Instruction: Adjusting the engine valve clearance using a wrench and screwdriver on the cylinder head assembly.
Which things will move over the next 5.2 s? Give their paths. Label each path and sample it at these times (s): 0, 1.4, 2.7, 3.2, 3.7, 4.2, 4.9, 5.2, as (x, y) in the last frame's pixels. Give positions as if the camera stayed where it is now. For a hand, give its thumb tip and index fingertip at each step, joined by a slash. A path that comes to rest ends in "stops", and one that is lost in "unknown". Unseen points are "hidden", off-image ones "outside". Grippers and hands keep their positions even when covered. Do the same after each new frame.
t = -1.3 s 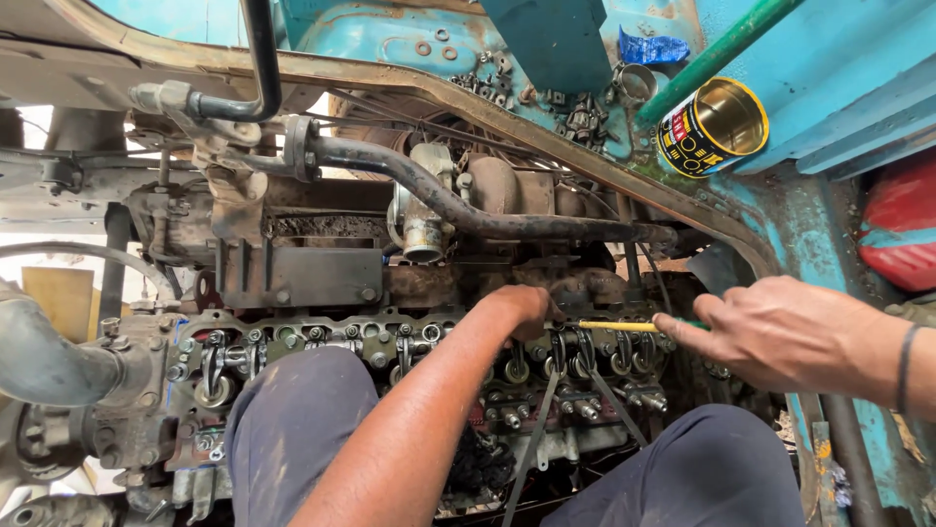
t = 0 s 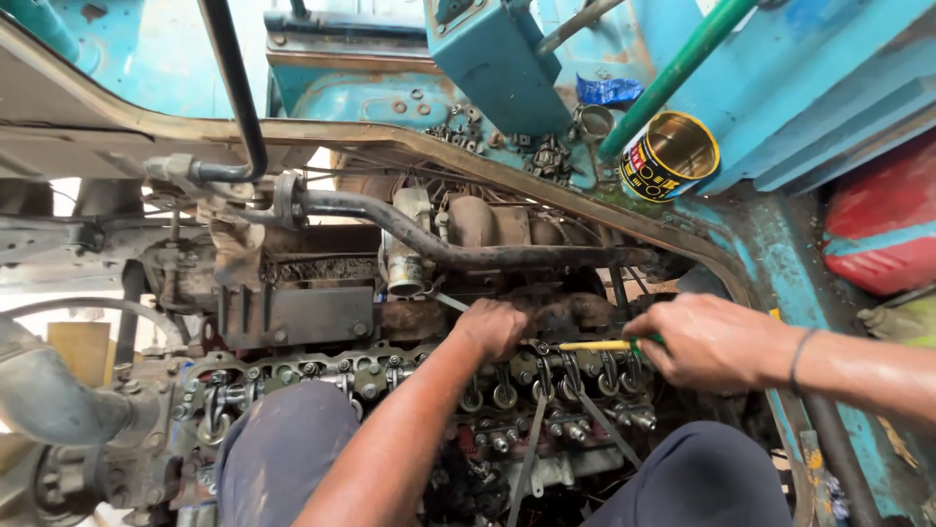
green-handled screwdriver with yellow shaft: (617, 346) (626, 362) (625, 366) (615, 340) (606, 350) (626, 373) (493, 324) (509, 328)
silver ring wrench: (456, 305) (522, 348) (510, 367) (496, 350) (488, 347) (514, 358) (429, 373) (448, 374)
left hand: (516, 337)/(513, 333) (508, 340)/(475, 344) (479, 352)/(454, 363) (407, 311)/(385, 299) (391, 286)/(410, 286) (500, 355)/(456, 348) (391, 424)/(367, 438) (408, 415)/(379, 420)
right hand: (644, 350)/(627, 335) (655, 368)/(639, 361) (662, 372)/(640, 358) (639, 347)/(625, 334) (636, 360)/(640, 350) (655, 363)/(652, 353) (544, 419)/(532, 422) (534, 413)/(522, 420)

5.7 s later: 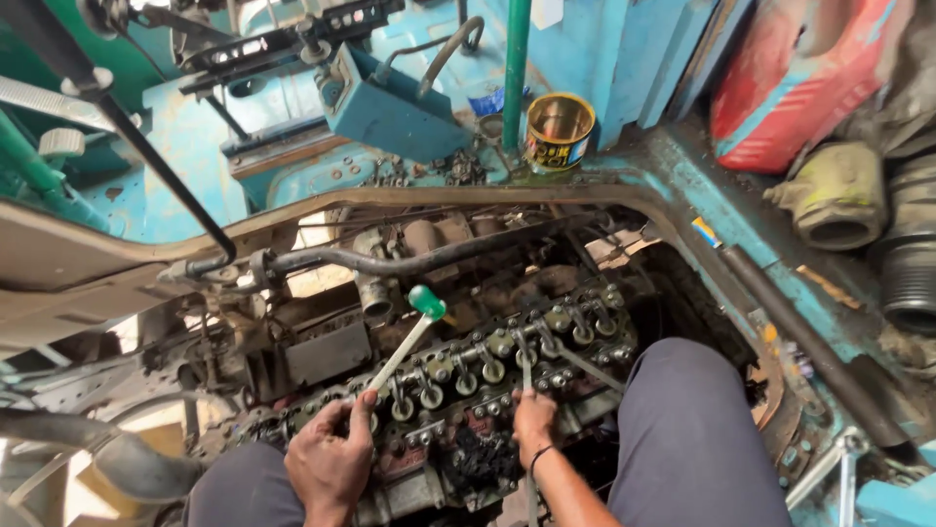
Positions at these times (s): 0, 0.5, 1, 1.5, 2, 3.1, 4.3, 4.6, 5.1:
green-handled screwdriver with yellow shaft: (434, 309) (431, 307) (402, 313) (424, 304) (435, 304) (437, 309) (433, 327) (443, 333) (437, 319)
silver ring wrench: (398, 356) (394, 352) (367, 360) (389, 350) (399, 346) (404, 353) (399, 372) (406, 379) (400, 366)
long metal feeler gauge strip: (528, 432) (527, 430) (504, 449) (529, 421) (523, 433) (527, 415) (527, 402) stops
left hand: (368, 391)/(359, 405) (368, 389)/(361, 410) (349, 398)/(348, 416) (363, 392)/(357, 410) (373, 384)/(365, 407) (377, 386)/(371, 409) (378, 406)/(373, 430) stops

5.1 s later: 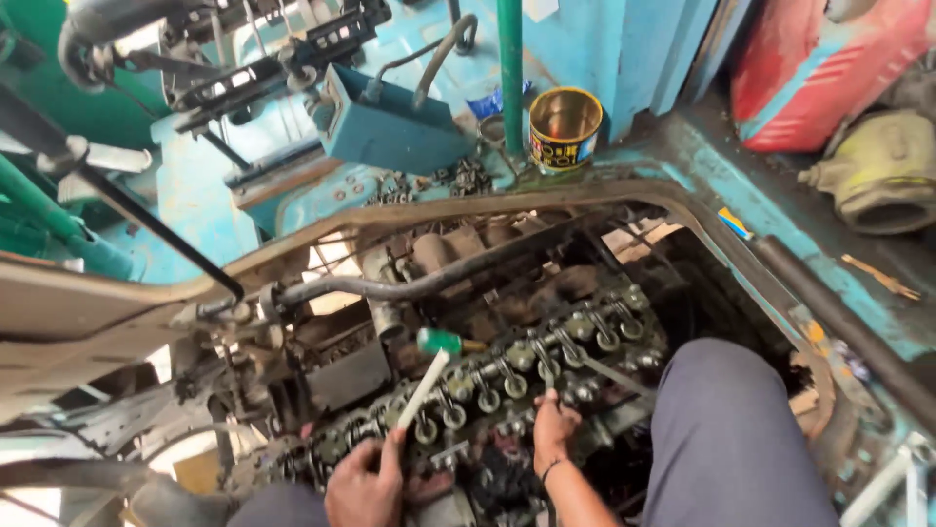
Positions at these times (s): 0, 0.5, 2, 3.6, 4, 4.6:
green-handled screwdriver with yellow shaft: (453, 344) (465, 347) (463, 339) (435, 420) (409, 486) (378, 387)
silver ring wrench: (420, 394) (432, 393) (431, 381) (432, 466) (527, 428) (553, 345)
long metal feeler gauge strip: (551, 417) (544, 432) (541, 401) (531, 450) stops
left hand: (399, 438)/(393, 459) (408, 436)/(398, 456) (409, 420)/(405, 434) (437, 432)/(423, 390) (405, 459)/(401, 435) (380, 395)/(379, 385)
right hand: (551, 391)/(536, 405) (541, 403)/(532, 411) (528, 396)/(518, 405) unknown

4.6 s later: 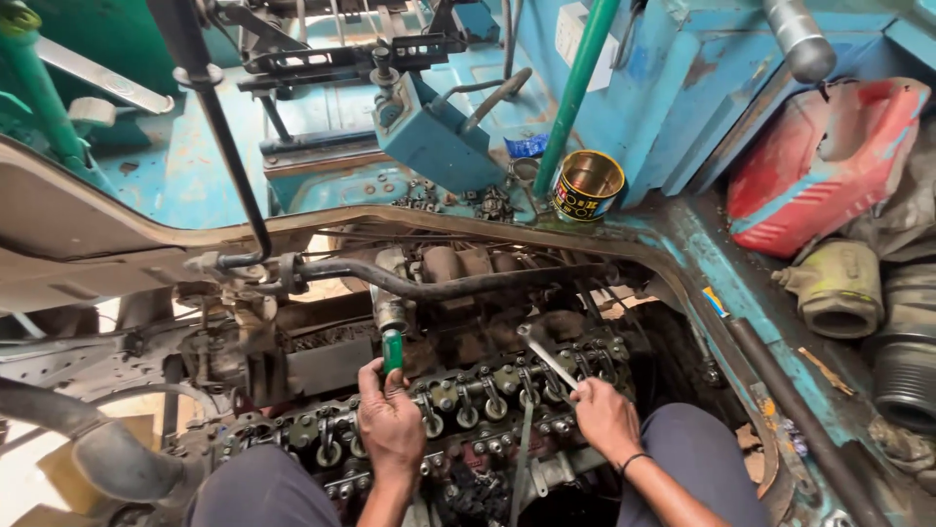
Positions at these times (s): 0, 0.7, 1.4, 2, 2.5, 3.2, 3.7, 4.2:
green-handled screwdriver with yellow shaft: (393, 366) (381, 365) (385, 373) (377, 390) (381, 397) (436, 434) (432, 453) (440, 452)
silver ring wrench: (554, 365) (550, 375) (588, 328) (544, 364) (546, 344) (551, 337) (458, 505) (462, 512)
left hand: (395, 373)/(394, 364) (381, 369)/(383, 368) (380, 382)/(391, 389) (377, 394)/(383, 398) (369, 394)/(378, 400) (407, 397)/(421, 400) (411, 397)/(432, 409) (420, 406)/(441, 418)
right hand: (585, 377)/(578, 389) (583, 387)/(581, 381) (594, 369)/(591, 379) (568, 377)/(575, 392) (560, 363)/(561, 373) (555, 367)/(554, 378) (534, 440)/(527, 456) (527, 430)/(510, 441)

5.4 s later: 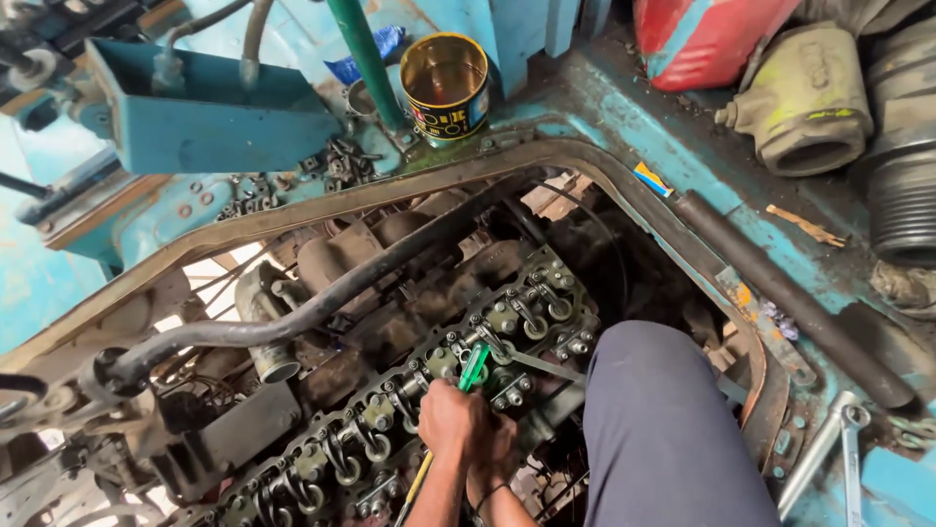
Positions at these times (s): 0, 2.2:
right hand: (475, 418)/(454, 415) (483, 361)/(503, 361)

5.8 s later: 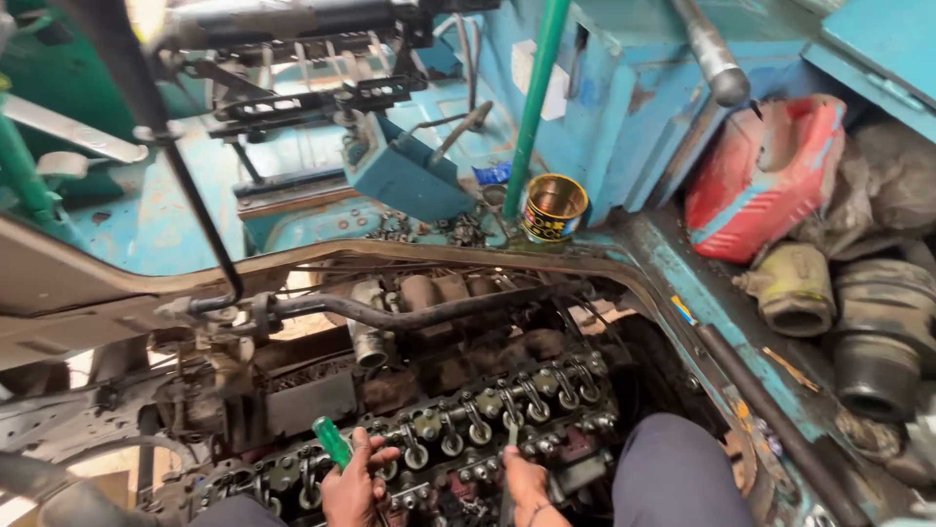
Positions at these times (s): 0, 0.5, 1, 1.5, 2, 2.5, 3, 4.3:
green-handled screwdriver with yellow shaft: (345, 460) (347, 459) (357, 449) (350, 460) (361, 463) stops
long metal feeler gauge strip: hidden hidden hidden (567, 462) (557, 482) (553, 486) stops

